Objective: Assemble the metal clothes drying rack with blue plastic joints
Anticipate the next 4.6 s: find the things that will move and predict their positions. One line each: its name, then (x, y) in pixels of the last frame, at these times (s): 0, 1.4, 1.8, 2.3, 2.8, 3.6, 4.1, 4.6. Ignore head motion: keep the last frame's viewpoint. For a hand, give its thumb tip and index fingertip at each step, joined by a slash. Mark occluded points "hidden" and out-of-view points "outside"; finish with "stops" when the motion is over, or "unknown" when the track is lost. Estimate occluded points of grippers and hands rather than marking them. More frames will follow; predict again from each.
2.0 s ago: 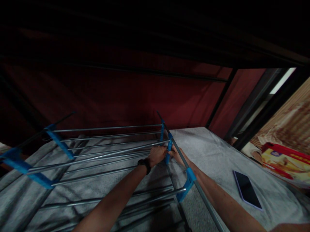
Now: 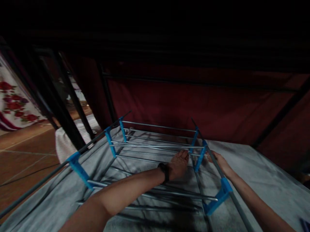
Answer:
metal drying rack with blue plastic joints: (153, 158) (152, 154) (153, 154) (156, 150) (155, 149) (156, 149) (156, 150) (151, 156)
left hand: (187, 167)/(190, 157) (108, 137)/(114, 133) (107, 140)/(114, 131) (107, 140)/(115, 133) unknown
right hand: (207, 157)/(206, 155) (144, 142)/(140, 143) (145, 143)/(140, 143) (115, 139)/(112, 138) (111, 137)/(110, 137) (111, 138)/(113, 139) (111, 138)/(113, 138) (138, 142)/(134, 136)

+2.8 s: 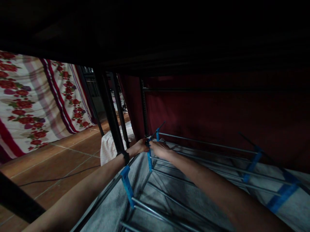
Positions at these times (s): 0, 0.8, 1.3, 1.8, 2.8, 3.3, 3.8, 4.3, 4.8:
metal drying rack with blue plastic joints: (195, 166) (195, 167) (195, 168) (190, 175) (197, 170) (199, 171) (197, 170) (195, 174) (193, 175)
right hand: (151, 148)/(150, 148) (151, 149)/(151, 150) (150, 149)/(151, 149) (184, 158)/(177, 150) (293, 175)/(286, 176) (294, 175)/(287, 178) (294, 176)/(287, 178) (299, 185)/(292, 189) outside

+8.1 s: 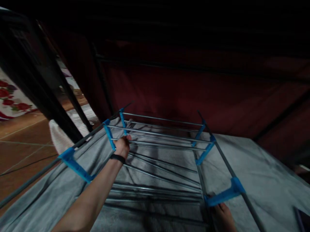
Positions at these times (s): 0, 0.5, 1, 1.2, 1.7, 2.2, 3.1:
right hand: (214, 203)/(211, 206) (217, 201)/(220, 207) (208, 149)/(204, 146) (152, 157)/(143, 155) (118, 142)/(115, 140) (114, 137)/(114, 138) (114, 141)/(114, 141)

